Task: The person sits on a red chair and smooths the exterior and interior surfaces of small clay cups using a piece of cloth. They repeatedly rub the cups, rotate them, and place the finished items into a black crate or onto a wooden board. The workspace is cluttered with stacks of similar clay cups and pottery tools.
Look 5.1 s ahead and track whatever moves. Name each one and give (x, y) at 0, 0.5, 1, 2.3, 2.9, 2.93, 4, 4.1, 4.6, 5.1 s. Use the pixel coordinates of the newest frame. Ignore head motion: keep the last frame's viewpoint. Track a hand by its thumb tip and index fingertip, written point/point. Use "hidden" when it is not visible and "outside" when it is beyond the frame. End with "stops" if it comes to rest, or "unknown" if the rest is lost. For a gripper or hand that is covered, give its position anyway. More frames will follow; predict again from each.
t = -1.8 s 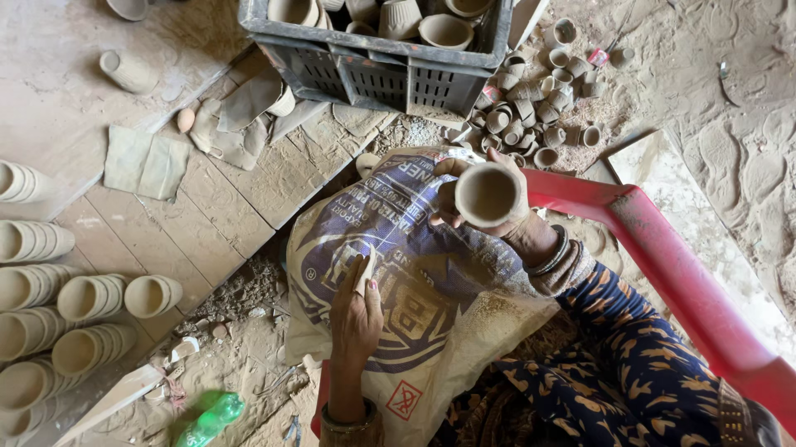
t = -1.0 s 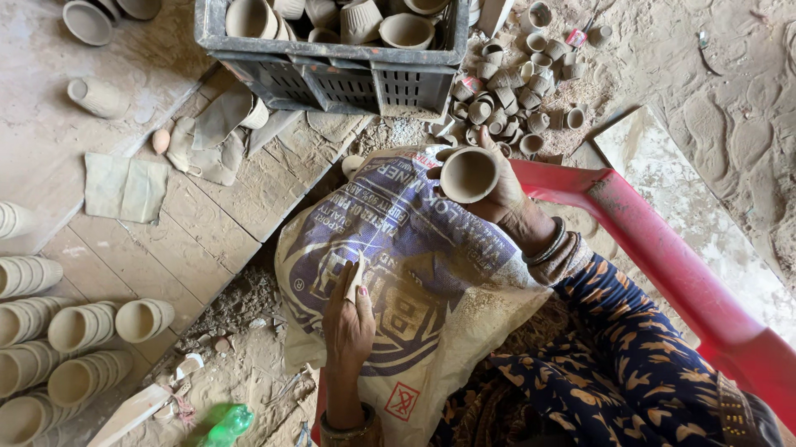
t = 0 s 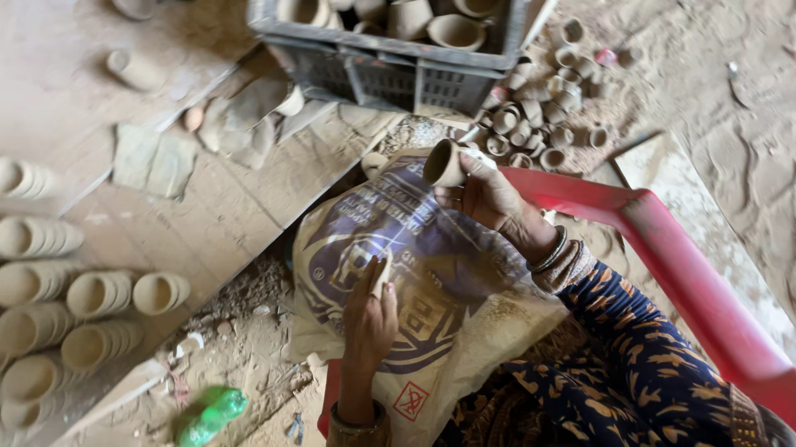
small ribbed clay cup: (446, 164) (338, 128) stops
small ribbed clay cup: hidden hidden hidden (416, 235) (476, 231) (483, 230) (490, 223) (495, 228) (488, 242) (492, 242)
beige sanding cloth: (382, 273) (378, 268) (376, 272) (363, 269) (447, 229) (453, 230) (470, 252) (476, 252) (448, 222) (445, 228)
left hand: (383, 283)/(374, 258) (385, 278)/(377, 253) (382, 279)/(375, 255) (333, 279)/(350, 243) (438, 229)/(439, 205) (440, 227)/(440, 203) (482, 281)/(463, 228) (482, 277)/(467, 228) (474, 228)/(449, 186) (426, 255)/(419, 187)
right hand: (465, 153)/(441, 153) (354, 142)/(353, 112) (345, 4)/outside (438, 211)/(433, 217) (502, 220)/(493, 227) (504, 218)/(495, 225) (521, 222)/(512, 217) (517, 247)/(500, 233) (504, 260)/(492, 259) (517, 254)/(503, 246)

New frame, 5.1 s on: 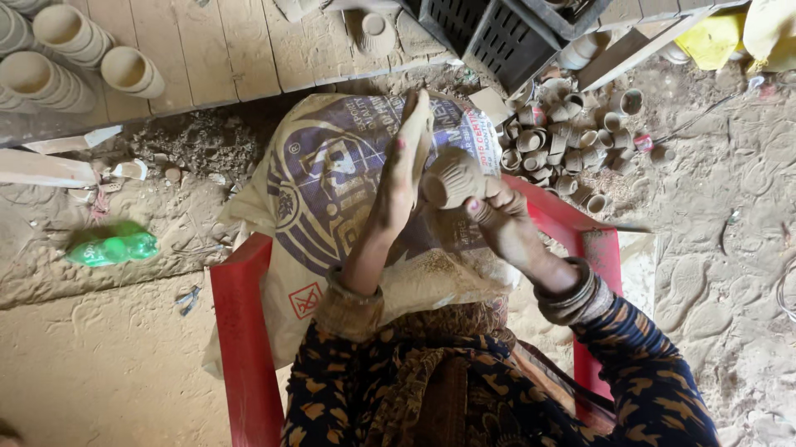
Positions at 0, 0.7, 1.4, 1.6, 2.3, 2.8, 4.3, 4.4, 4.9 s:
small ribbed clay cup: (453, 179) (470, 190) (464, 190) (465, 188) (446, 182) (463, 181) (451, 186) (463, 172) (464, 158)
beige sanding cloth: (419, 134) (460, 173) (450, 184) (461, 196) (398, 166) (453, 186) (425, 151) (444, 186) (449, 180)
left hand: (391, 138)/(416, 93) (466, 191)/(460, 154) (455, 190)/(447, 159) (463, 201)/(460, 170) (394, 170)/(410, 168) (452, 183)/(443, 156) (444, 159)/(436, 117) (456, 188)/(429, 140) (468, 177)/(433, 138)
right hand: (468, 200)/(461, 187) (469, 199)/(455, 185) (462, 198)/(453, 181) (465, 185)/(462, 168) (458, 207)/(450, 194) (462, 200)/(460, 195) (457, 207)/(459, 203) (473, 201)/(467, 195) (468, 195)/(466, 188)

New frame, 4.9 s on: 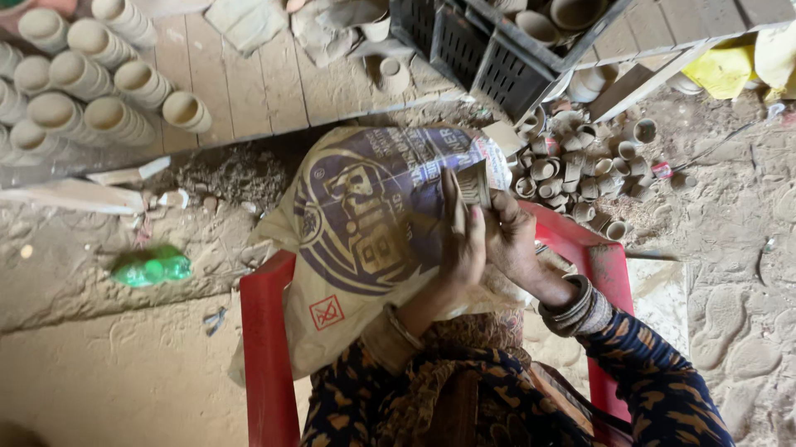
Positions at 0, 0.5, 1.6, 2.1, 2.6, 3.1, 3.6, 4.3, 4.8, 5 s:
small ribbed clay cup: (471, 185) (460, 222) (470, 211) (449, 217) (464, 195) (470, 200) (467, 201) (472, 196) (440, 256) (462, 208)
beige sanding cloth: (456, 204) (441, 181) (437, 188) (408, 187) (423, 194) (448, 221) (440, 189) (448, 226) (420, 201) (401, 207)
left hand: (474, 201)/(441, 167) (436, 188)/(430, 155) (447, 195)/(426, 154) (393, 172)/(406, 153) (409, 205)/(419, 159) (455, 230)/(439, 180) (434, 199)/(431, 177) (419, 191)/(449, 182) (384, 179)/(422, 167) (367, 188)/(397, 171)
right hand: (476, 218)/(474, 212) (467, 239)/(467, 245) (474, 225)/(466, 230) (463, 231)/(453, 224) (493, 207)/(472, 187) (481, 226)/(476, 214) (468, 228)/(463, 228) (467, 224)/(475, 231) (459, 258)/(449, 245) (499, 208)/(477, 197)

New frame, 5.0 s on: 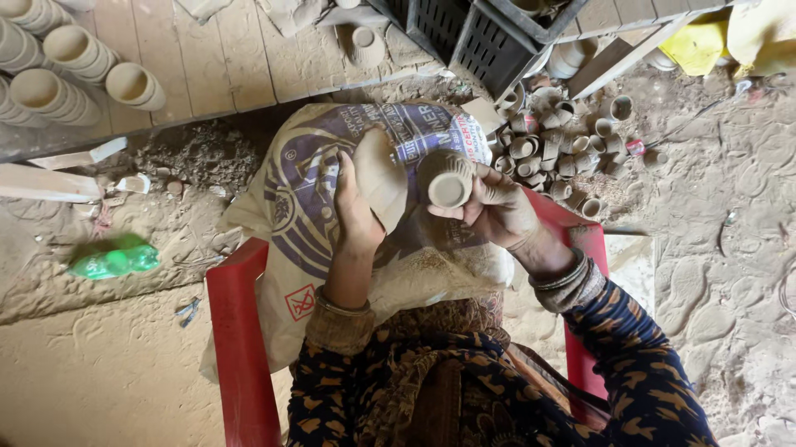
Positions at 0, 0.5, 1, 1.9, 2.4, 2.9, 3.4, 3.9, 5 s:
small ribbed clay cup: (446, 180) (447, 172) (468, 162) (449, 175) (465, 162) (467, 165) (454, 168) (442, 171) (455, 188)
beige sanding cloth: (381, 179) (410, 181) (460, 186) (407, 168) (466, 184) (461, 183) (398, 192) (404, 188) (449, 198)
left hand: (343, 158)/(376, 139) (425, 194)/(402, 146) (470, 193)/(455, 153) (410, 177)/(410, 143) (472, 201)/(464, 165) (465, 184)/(458, 156) (385, 182)/(403, 173) (376, 185)/(393, 148) (443, 190)/(434, 162)
right hand: (485, 180)/(462, 168) (479, 170)/(459, 157) (480, 167)/(471, 163) (480, 166)/(460, 160) (486, 161)/(474, 160) (479, 162)/(469, 163) (487, 154)/(463, 147) (457, 202)/(450, 181) (461, 195)/(450, 180)

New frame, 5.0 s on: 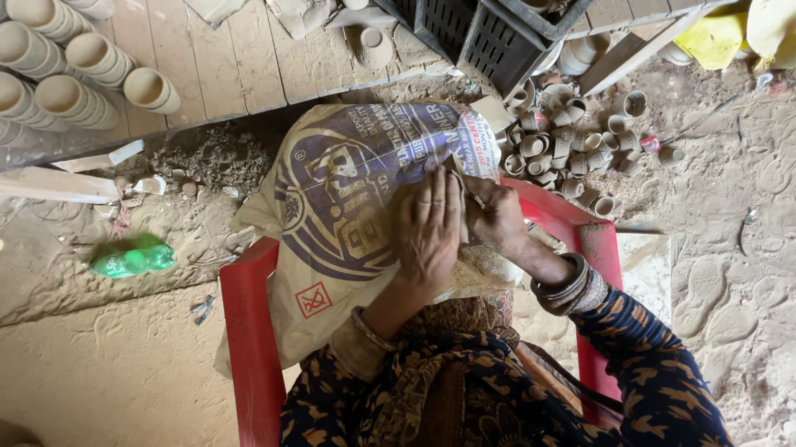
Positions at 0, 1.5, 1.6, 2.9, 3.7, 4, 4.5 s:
small ribbed clay cup: (464, 189) (446, 179) (447, 195) (441, 193) (450, 201) (452, 202) (456, 169)
beige sanding cloth: (458, 199) (419, 183) (402, 193) (437, 237) (407, 195) (408, 194) (424, 190)
left hand: (452, 190)/(443, 162) (420, 174)/(416, 151) (405, 179)/(416, 165) (409, 183)/(442, 179) (379, 192)/(411, 146) (380, 188)/(415, 149) (430, 199)/(416, 165)
right hand: (470, 195)/(458, 181) (463, 203)/(455, 191) (465, 211)/(455, 200) (448, 221)/(451, 166) (463, 220)/(477, 178) (459, 212)/(463, 205) (464, 197)/(462, 181)

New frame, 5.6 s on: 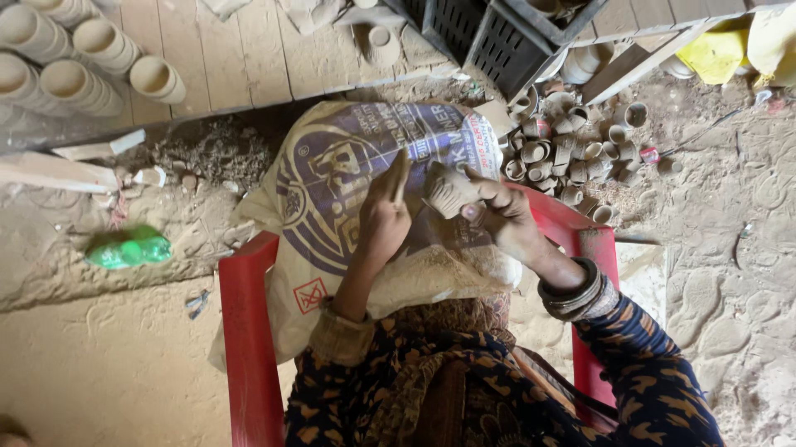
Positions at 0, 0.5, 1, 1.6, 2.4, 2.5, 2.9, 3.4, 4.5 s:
small ribbed clay cup: (451, 190) (493, 192) (494, 189) (475, 220) (491, 200) (468, 217) (467, 215) (493, 201) (474, 208)
beige sanding cloth: (399, 176) (481, 216) (482, 159) (418, 148) (472, 135) (454, 135) (451, 123) (474, 161) (462, 135)
left hand: (395, 192)/(395, 149) (479, 217)/(469, 172) (503, 166)/(470, 117) (414, 126)/(406, 98) (485, 142)/(477, 103) (478, 144)/(472, 115) (459, 125)/(451, 92) (476, 149)/(469, 111) (480, 146)/(477, 111)
right hand: (465, 206)/(457, 196) (506, 165)/(494, 175) (487, 189)/(495, 178) (503, 177)/(496, 196) (453, 183)/(478, 153) (476, 170)/(460, 162) (481, 194)/(478, 182) (499, 169)/(476, 173) (493, 170)/(480, 185)

